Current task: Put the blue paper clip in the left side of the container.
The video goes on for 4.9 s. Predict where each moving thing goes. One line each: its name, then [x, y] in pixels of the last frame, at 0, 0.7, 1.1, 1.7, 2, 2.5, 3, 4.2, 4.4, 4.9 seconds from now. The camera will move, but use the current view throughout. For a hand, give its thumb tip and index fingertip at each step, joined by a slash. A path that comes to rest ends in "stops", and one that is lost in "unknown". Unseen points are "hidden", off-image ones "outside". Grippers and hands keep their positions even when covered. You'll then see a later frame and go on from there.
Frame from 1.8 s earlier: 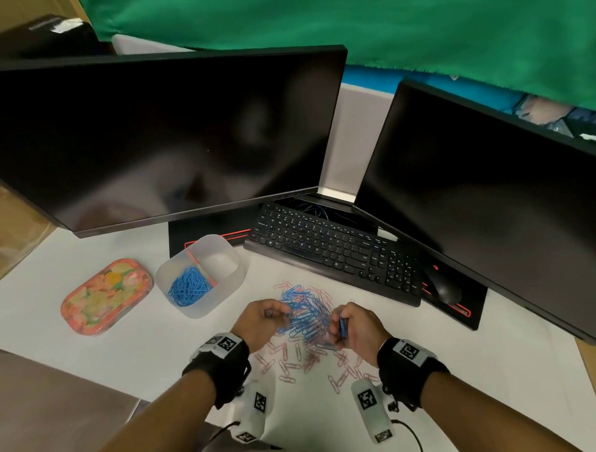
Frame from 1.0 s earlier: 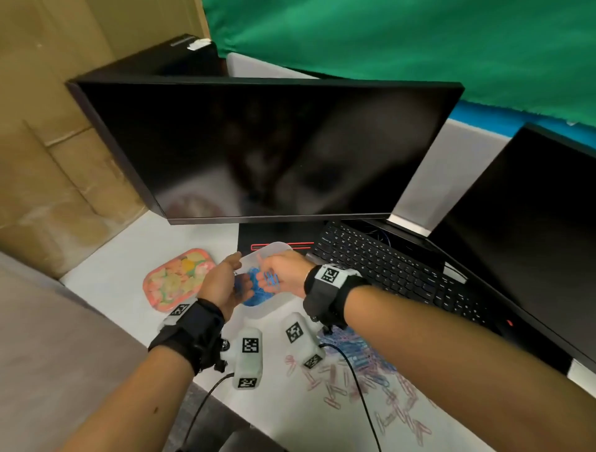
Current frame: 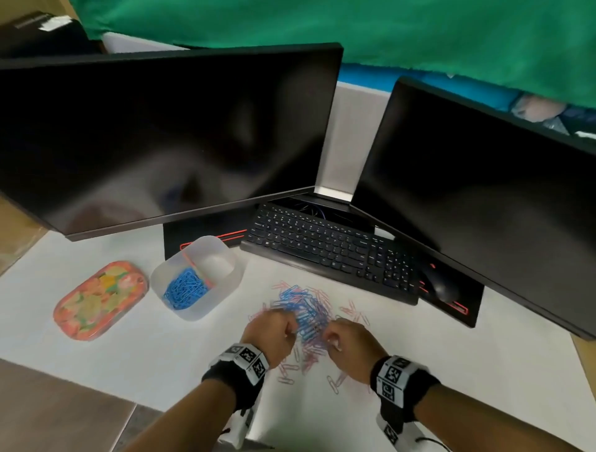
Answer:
bunch of blue paper clips: hidden hidden hidden hidden hidden hidden [320, 317] [335, 303] [312, 298] [211, 283]
bunch of blue paper clips: hidden hidden hidden hidden hidden hidden [254, 313] [262, 306] [263, 305] [161, 294]
left hand: [291, 330]/[293, 332] [283, 326]/[291, 324] [277, 324]/[284, 314] [259, 321]/[262, 321] [264, 328]/[266, 327] [262, 316]/[272, 311] [259, 305]/[261, 309] [297, 326]/[296, 325] [277, 308]/[280, 297] [165, 268]/[171, 276]
right hand: [330, 346]/[326, 345] [330, 342]/[319, 340] [328, 333]/[316, 325] [303, 320]/[296, 317] [306, 321]/[293, 321] [303, 318]/[301, 320] [314, 306]/[314, 314] [326, 288]/[333, 297] [297, 280]/[301, 285] [190, 274]/[191, 278]

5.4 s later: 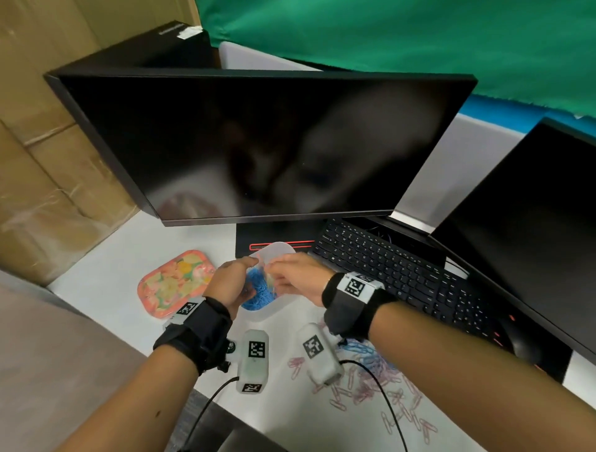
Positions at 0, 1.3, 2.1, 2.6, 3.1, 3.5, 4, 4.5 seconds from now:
bunch of blue paper clips: hidden hidden hidden hidden [429, 361] [419, 357] [407, 352] [393, 329]
left hand: [255, 260]/[258, 263] [326, 337]/[330, 340] [324, 326]/[327, 323] [334, 338]/[334, 333] [325, 327]/[333, 313] [315, 321]/[323, 315] [320, 332]/[324, 334] [323, 319]/[331, 309]
right hand: [264, 268]/[262, 270] [410, 372]/[407, 373] [410, 365]/[408, 364] [410, 360]/[395, 349] [428, 352]/[425, 349] [416, 356]/[406, 348] [417, 357]/[404, 348] [385, 313]/[379, 323]

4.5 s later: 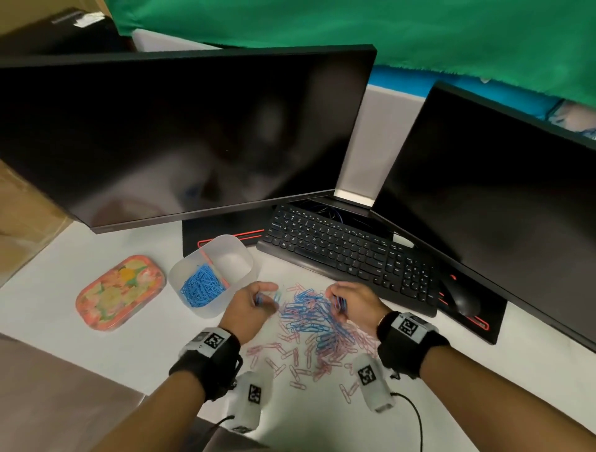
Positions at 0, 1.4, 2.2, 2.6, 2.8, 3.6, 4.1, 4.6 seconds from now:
bunch of blue paper clips: [258, 299] hidden hidden hidden hidden hidden hidden [261, 333]
left hand: [273, 305]/[280, 294] [292, 321]/[297, 318] [287, 314]/[283, 311] [289, 322]/[296, 316] [291, 326]/[299, 314] [287, 332]/[301, 321] [277, 322]/[281, 315] [269, 312]/[274, 313]
right hand: [333, 290]/[327, 300] [332, 323]/[322, 325] [337, 322]/[332, 324] [342, 327]/[334, 319] [340, 325]/[331, 318] [320, 319]/[326, 332] [307, 329]/[302, 326] [310, 330]/[298, 331]

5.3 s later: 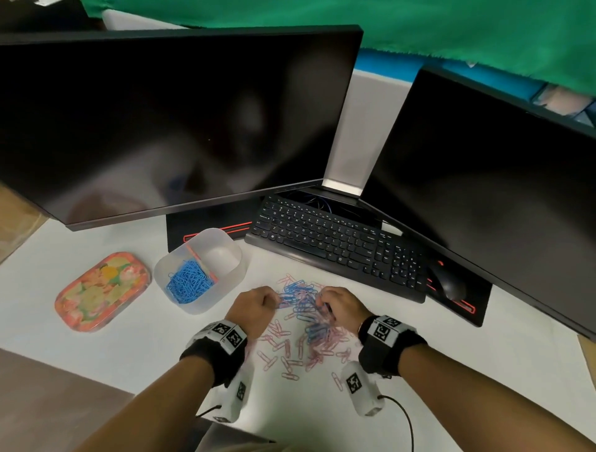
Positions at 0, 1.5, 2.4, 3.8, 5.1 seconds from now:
bunch of blue paper clips: [326, 308] hidden [339, 312] hidden [227, 281]
bunch of blue paper clips: hidden hidden [267, 309] hidden [186, 300]
left hand: [270, 296]/[279, 304] [268, 305]/[277, 303] [273, 293]/[278, 301] [300, 333]/[302, 334] [192, 281]/[206, 282]
right hand: [325, 299]/[320, 308] [314, 317]/[301, 316] [330, 296]/[328, 305] [334, 290]/[332, 311] [208, 270]/[204, 277]

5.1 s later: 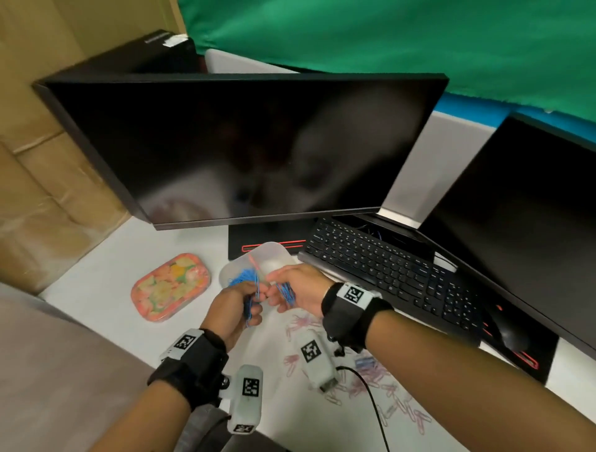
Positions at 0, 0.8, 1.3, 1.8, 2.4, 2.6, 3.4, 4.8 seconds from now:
left hand: [256, 289]/[268, 292] [245, 263]/[251, 272] [314, 311]/[325, 312] [359, 357]/[360, 355] [342, 346]/[353, 336] [340, 333]/[352, 322] [329, 334]/[334, 334] [344, 332]/[356, 327]
right hand: [270, 281]/[267, 287] [305, 273]/[296, 271] [401, 334]/[393, 335] [399, 348]/[389, 336] [399, 347]/[385, 334] [393, 340]/[389, 331] [376, 333]/[381, 339] [383, 335]/[379, 327]

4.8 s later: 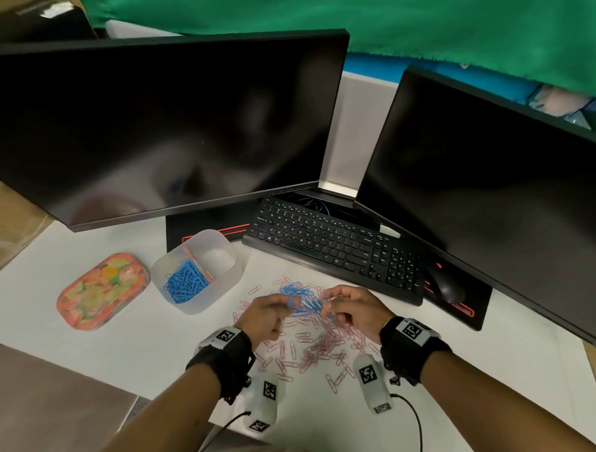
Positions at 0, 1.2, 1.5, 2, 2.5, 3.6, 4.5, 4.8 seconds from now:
bunch of blue paper clips: hidden hidden hidden [312, 289] [187, 274] hidden hidden hidden
bunch of blue paper clips: hidden hidden hidden [263, 300] [152, 289] hidden hidden hidden
left hand: [289, 311]/[300, 304] [304, 304]/[314, 296] [306, 307]/[312, 307] [271, 296]/[285, 288] [145, 257]/[158, 265] [280, 321]/[290, 318] [279, 320]/[284, 320] [274, 316]/[278, 312]
right hand: [325, 308]/[322, 301] [331, 309]/[326, 314] [336, 298]/[334, 304] [303, 283]/[295, 271] [176, 269]/[169, 268] [312, 319]/[301, 319] [308, 324]/[304, 327] [310, 309]/[308, 304]

